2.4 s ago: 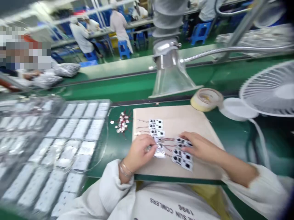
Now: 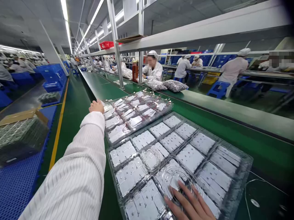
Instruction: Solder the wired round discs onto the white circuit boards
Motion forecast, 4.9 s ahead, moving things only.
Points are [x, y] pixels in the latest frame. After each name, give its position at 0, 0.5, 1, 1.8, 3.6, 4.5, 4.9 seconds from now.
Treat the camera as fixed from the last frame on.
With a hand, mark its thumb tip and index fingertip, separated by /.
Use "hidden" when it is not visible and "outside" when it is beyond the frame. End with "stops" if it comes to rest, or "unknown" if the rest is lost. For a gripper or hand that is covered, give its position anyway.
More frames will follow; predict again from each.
left hand: [106, 106]/[99, 101] [106, 112]/[104, 111] [104, 114]/[104, 113] [109, 110]/[106, 109] unknown

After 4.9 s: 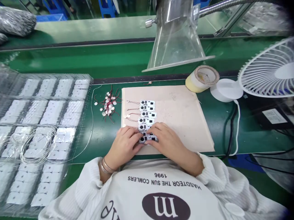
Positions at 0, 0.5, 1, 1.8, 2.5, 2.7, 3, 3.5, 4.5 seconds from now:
bunch of white circuit boards with wired discs: [148, 139] [146, 140] [136, 140] [130, 137] [116, 142] [113, 143] [109, 145] [67, 111] [79, 89]
bunch of white circuit boards with wired discs: [148, 108] [148, 108] [148, 108] [148, 108] [146, 109] [149, 108] [148, 113] [146, 123] [94, 113]
left hand: [143, 143]/[143, 137] [143, 144]/[144, 139] [133, 132]/[142, 126] [135, 130]/[135, 127] [120, 133]/[122, 134] [117, 133]/[118, 134] [110, 135]/[112, 137] [71, 109]/[74, 106] [86, 98]/[92, 96]
right hand: [146, 141]/[147, 135] [145, 145]/[146, 139] [134, 141]/[133, 137] [138, 135]/[136, 128] [146, 107]/[146, 104] [148, 109]/[147, 105] [149, 116]/[148, 112] [147, 126]/[144, 123] [102, 115]/[103, 96]

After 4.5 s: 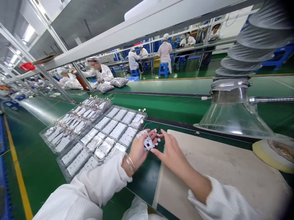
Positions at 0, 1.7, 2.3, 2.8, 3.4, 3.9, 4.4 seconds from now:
bunch of white circuit boards with wired discs: [147, 142] [124, 116] [129, 117] stops
white circuit board: hidden hidden [201, 175] [201, 171] [199, 158] stops
white circuit board: hidden hidden hidden [198, 175] [199, 171] [198, 165] [198, 165]
left hand: [148, 130]/[150, 129] [130, 119]/[128, 118] [202, 188]/[204, 173] [189, 178]/[193, 160] [189, 181]/[191, 170] [187, 177]/[191, 173] [186, 174]/[192, 173]
right hand: [155, 147]/[159, 133] [215, 177]/[211, 174] [212, 184]/[206, 170] [211, 171]/[207, 173] [203, 176]/[202, 170] [206, 185]/[200, 179] [199, 196]/[203, 188]

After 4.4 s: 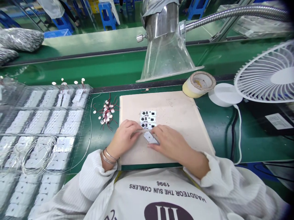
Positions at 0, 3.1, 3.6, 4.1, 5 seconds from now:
white circuit board: hidden hidden hidden [20, 103] [184, 123]
left hand: [139, 132]/[143, 129] [19, 129]/[18, 124] [23, 123]/[20, 119] [43, 97]/[51, 98] [163, 132]/[165, 120]

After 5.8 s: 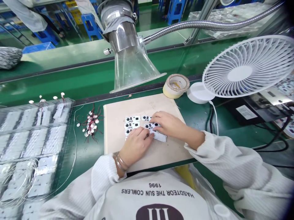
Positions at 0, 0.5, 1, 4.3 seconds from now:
left hand: [152, 141]/[153, 136] [148, 137]/[147, 132] [148, 131]/[147, 124] [54, 166]/[65, 155]
right hand: [153, 126]/[149, 123] [155, 134]/[157, 129] [161, 140]/[155, 137] [146, 150]/[146, 149]

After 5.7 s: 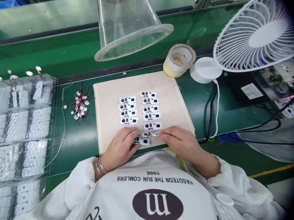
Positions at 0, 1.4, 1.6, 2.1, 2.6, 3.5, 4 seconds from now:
white circuit board: [151, 134] [148, 132] [150, 132] hidden hidden [157, 130] [157, 130]
white circuit board: [142, 141] [144, 145] [142, 144] [131, 136] [129, 131] [130, 130] [126, 130]
white circuit board: hidden [136, 149] [135, 148] [130, 146] [129, 141] [128, 141] [128, 137]
left hand: [139, 143]/[142, 133] [136, 151]/[137, 145] [134, 151]/[135, 145] [125, 152]/[123, 146] [125, 148]/[125, 144] [123, 135]/[127, 129] [112, 135]/[116, 130]
right hand: [164, 137]/[158, 137] [152, 136]/[147, 133] [152, 135]/[146, 133] [139, 137]/[136, 135] [134, 139]/[131, 134] [131, 144]/[130, 138] [131, 141]/[131, 135]

